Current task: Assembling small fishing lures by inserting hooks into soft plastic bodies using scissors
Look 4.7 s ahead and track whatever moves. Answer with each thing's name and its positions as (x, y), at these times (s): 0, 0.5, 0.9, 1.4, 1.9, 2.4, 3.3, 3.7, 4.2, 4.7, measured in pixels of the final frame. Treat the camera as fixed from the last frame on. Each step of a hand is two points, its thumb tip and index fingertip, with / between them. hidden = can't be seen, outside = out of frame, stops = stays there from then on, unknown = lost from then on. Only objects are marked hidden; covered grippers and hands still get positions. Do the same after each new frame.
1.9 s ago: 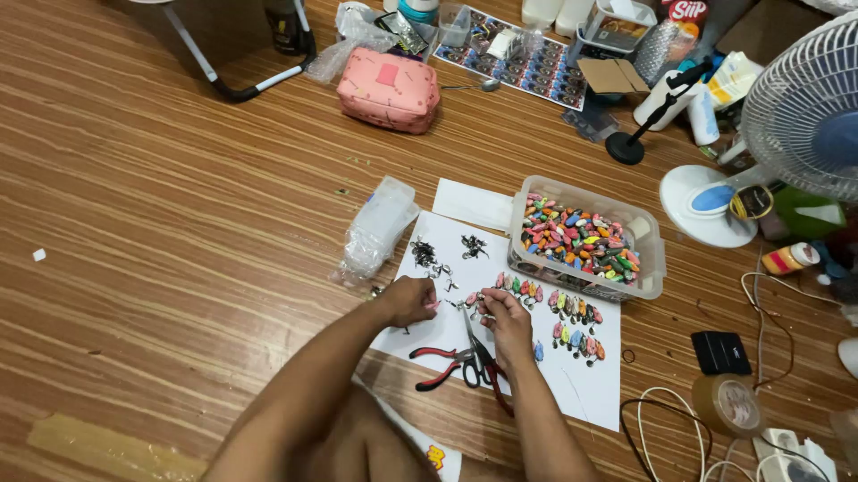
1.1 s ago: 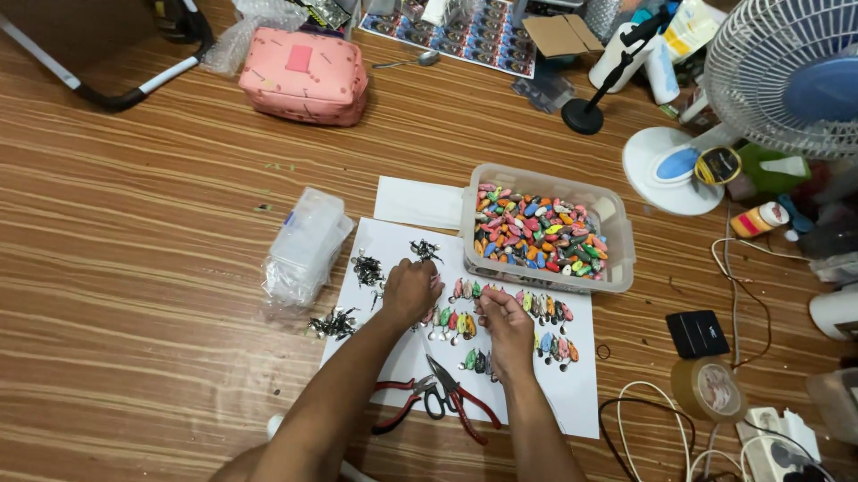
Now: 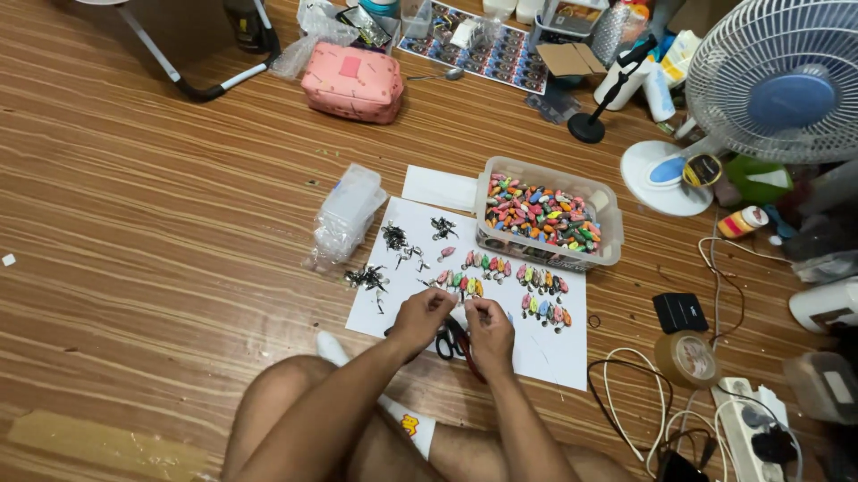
red and black handled pliers: hidden (426, 312) (446, 325) (425, 320) (416, 320) (409, 301) (410, 279) (413, 278) stops
red handled needle-nose pliers: (464, 345) (464, 345) (464, 345) (464, 345) (464, 345) (456, 337) (443, 346) (446, 344) (453, 342) (450, 350)
small metal fishing hook: (461, 299) (480, 311) (476, 317) (459, 316) (452, 322) (440, 306) (438, 289) (442, 288) (449, 290) (453, 293)
left hand: (457, 305)/(455, 304) (434, 320)/(418, 314) (437, 331)/(439, 333) (422, 331)/(422, 336) (414, 330)/(417, 326) (412, 311)/(404, 310) (433, 284)/(394, 299) (436, 283)/(401, 295) (440, 287)/(406, 291) (446, 287)/(411, 293)
right hand: (467, 305)/(466, 303) (487, 317)/(486, 320) (482, 325)/(481, 329) (464, 327)/(466, 330) (457, 330)/(459, 332) (451, 341)/(461, 332) (440, 352)/(450, 313) (441, 347)/(455, 307) (454, 337)/(455, 306) (452, 345)/(466, 311)

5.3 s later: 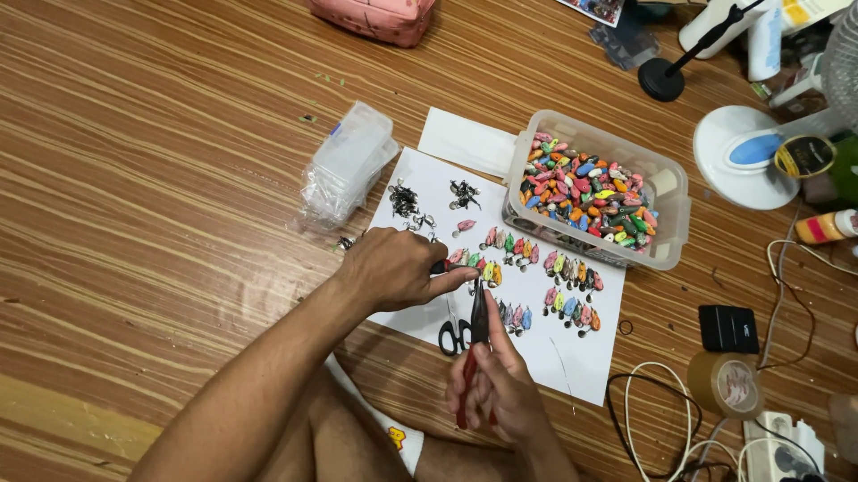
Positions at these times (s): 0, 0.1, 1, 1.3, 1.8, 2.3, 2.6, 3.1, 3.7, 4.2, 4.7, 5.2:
red and black handled pliers: (438, 268) (438, 268) (431, 265) (436, 270) (425, 249) (443, 261) (444, 264) (458, 251) (464, 281) (459, 287) (457, 279) (446, 266)
red handled needle-nose pliers: (479, 348) (479, 347) (495, 330) (497, 315) (464, 306) (510, 307) (510, 305) (512, 313) (533, 333) (527, 333) (524, 326) (475, 351)
small metal fishing hook: (479, 278) (477, 279) (467, 277) (467, 289) (428, 308) stops
small metal fishing hook: hidden hidden hidden hidden hidden hidden hidden (474, 282) (504, 301) (499, 302) (493, 290) (476, 279)
left hand: (469, 276)/(422, 270) (471, 276)/(421, 275) (461, 270)/(410, 271) (466, 276)/(415, 278) (424, 261)/(422, 257) (432, 263)/(440, 258) (429, 264)/(437, 259) (470, 274)/(468, 267) (475, 295)/(465, 290) (459, 300)/(447, 296) (460, 291)/(442, 283) (452, 273)/(425, 272)
right hand: (479, 343)/(487, 293) (456, 355)/(486, 289) (480, 333)/(480, 302) (468, 303)/(469, 299) (443, 311)/(443, 311) (486, 306)/(486, 299) (489, 304)/(488, 297) (481, 303)/(487, 291) (504, 315)/(511, 311) (496, 319)/(501, 316) (496, 315)/(502, 307) (466, 358)/(494, 299)

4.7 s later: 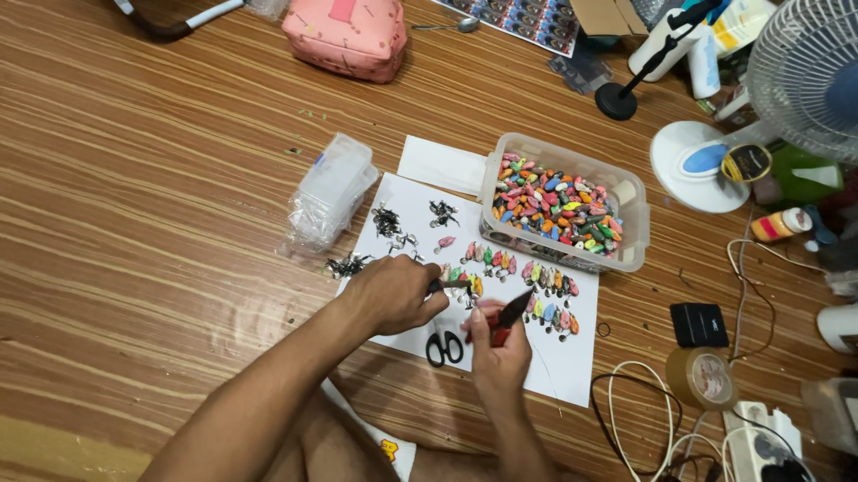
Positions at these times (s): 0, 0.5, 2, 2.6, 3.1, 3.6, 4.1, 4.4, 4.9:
red and black handled pliers: (436, 285) (424, 274) stops
red handled needle-nose pliers: (500, 325) (456, 352) (465, 364) (463, 351) (467, 337) (491, 324) (468, 356) (462, 350) (464, 348)
small metal fishing hook: (469, 293) (452, 284) (457, 277) (461, 282) (454, 282) stops
left hand: (439, 295)/(422, 291) (430, 279)/(406, 282) (449, 272)/(410, 274) (452, 277)/(413, 277) (449, 275)/(406, 281) (450, 275)/(403, 285) (443, 269)/(400, 280) stops
right hand: (474, 317)/(479, 310) (448, 358)/(471, 303) (464, 363)/(485, 307) (461, 343)/(469, 295) (450, 349)/(462, 286) (479, 323)/(479, 290) (470, 355)/(454, 318) (466, 350)/(448, 319) (462, 344)/(444, 308)

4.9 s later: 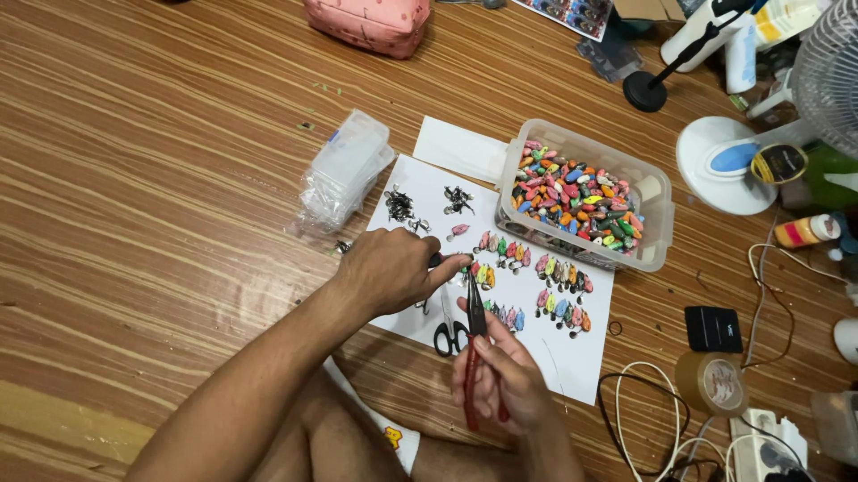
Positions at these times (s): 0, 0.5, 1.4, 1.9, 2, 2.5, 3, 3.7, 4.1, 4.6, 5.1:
red and black handled pliers: (436, 260) (439, 247) (443, 230) (468, 309) (466, 312) (463, 296) (463, 308) (459, 307) (457, 306) (437, 278) (429, 263)
red handled needle-nose pliers: (479, 339) (500, 321) (520, 304) (515, 318) (512, 323) (525, 337) (540, 355) (535, 355) (532, 352) (512, 317) (470, 341)
small metal fishing hook: (468, 270) (425, 297) (424, 304) stops
small metal fishing hook: hidden hidden hidden (484, 318) (479, 322) (492, 324) (507, 314) (500, 315) (497, 315) (472, 288) (464, 275)
left hand: (463, 262)/(420, 264) (425, 287)/(382, 287) (439, 239)/(433, 239) (460, 321)/(477, 307) (461, 327)/(470, 314) (481, 318)/(473, 317) (474, 322)/(463, 320) (466, 319)/(451, 312) (464, 316)/(444, 313) (441, 284)/(417, 277) (441, 275)/(408, 269)
right hand: (477, 336)/(460, 297) (505, 320)/(493, 292) (513, 305)/(516, 273) (487, 323)/(484, 323) (484, 331)/(481, 327) (492, 336)/(492, 336) (506, 333)/(514, 333) (498, 338)/(506, 333) (496, 335)/(504, 331) (490, 318)/(489, 298) (470, 351)/(478, 290)

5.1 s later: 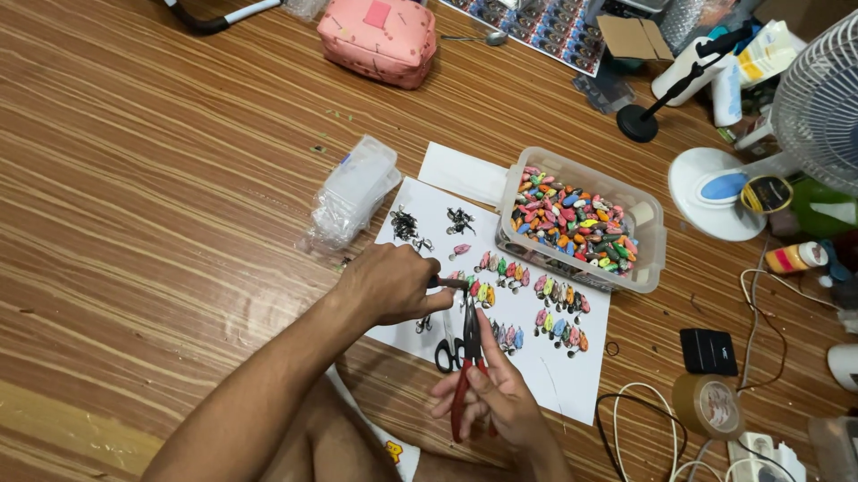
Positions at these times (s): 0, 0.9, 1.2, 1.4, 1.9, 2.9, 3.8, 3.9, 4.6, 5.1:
red and black handled pliers: (434, 281) (433, 282) (437, 284) (436, 284) (437, 284) (421, 278) (386, 282) (387, 278) (434, 283) (455, 306)
red handled needle-nose pliers: (472, 357) (466, 364) (461, 354) (462, 351) (469, 354) (482, 348) (513, 322) (514, 321) (511, 329) (507, 341)
small metal fishing hook: (466, 295) (464, 295) (465, 296) (468, 295) (474, 295) (450, 292) (431, 324) stops
left hand: (445, 293)/(413, 287) (460, 284)/(408, 297) (461, 288)/(410, 294) (463, 288)/(411, 293) (466, 291)/(418, 291) (449, 283)/(402, 287) (381, 301)/(370, 296) (380, 293)/(370, 288) (435, 309)/(428, 311) (457, 330)/(458, 325)
right hand: (472, 366)/(480, 308) (469, 364)/(480, 312) (456, 355)/(479, 305) (458, 354)/(480, 302) (472, 352)/(476, 304) (485, 347)/(503, 304) (502, 321)/(527, 290) (503, 322)/(528, 292) (490, 325)/(496, 305) (470, 343)/(479, 325)

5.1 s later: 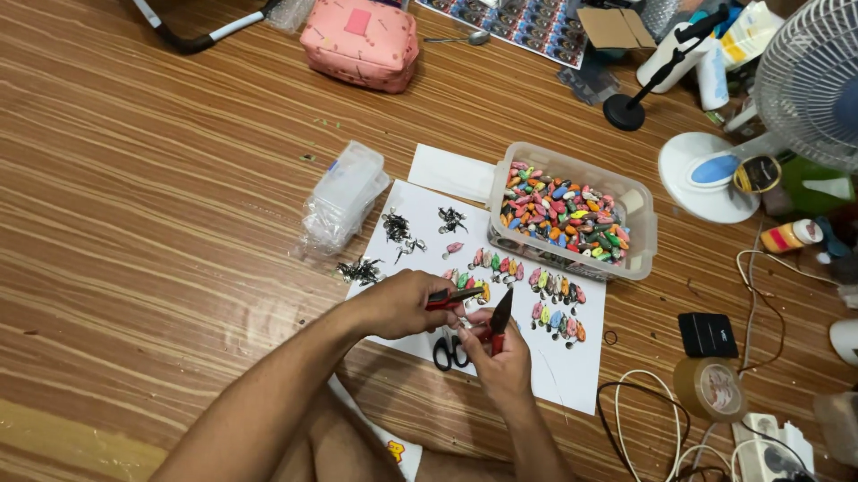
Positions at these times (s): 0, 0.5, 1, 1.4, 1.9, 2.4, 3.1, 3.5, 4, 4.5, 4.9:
red and black handled pliers: (442, 300) (401, 263) (382, 245) (401, 240) (429, 254) (455, 282) (444, 289) (447, 314) (445, 313) (429, 282) (426, 275)
red handled needle-nose pliers: (497, 332) (495, 321) (509, 312) (518, 304) (520, 306) (516, 313) (501, 359) (506, 372) (501, 369) (486, 346) (456, 349)
small metal fishing hook: hidden hidden hidden hidden hidden (476, 297) (484, 321) (489, 318) (484, 318) (460, 291) (456, 285)
left hand: (446, 323)/(447, 319) (405, 284)/(404, 280) (376, 258)/(374, 262) (400, 252)/(391, 251) (413, 257)/(417, 252) (466, 295)/(471, 286) (464, 301)/(461, 293) (465, 319)/(440, 330) (461, 319)/(435, 322) (440, 286)/(414, 289) (440, 282)/(406, 283)
right hand: (461, 336)/(469, 318) (470, 328)/(464, 316) (485, 318)/(482, 306) (496, 311)/(491, 299) (498, 312)/(492, 300) (492, 309)/(484, 297) (489, 330)/(492, 325) (491, 341)/(497, 335) (486, 334)/(495, 330) (477, 349)/(492, 304) (451, 357)/(468, 304)

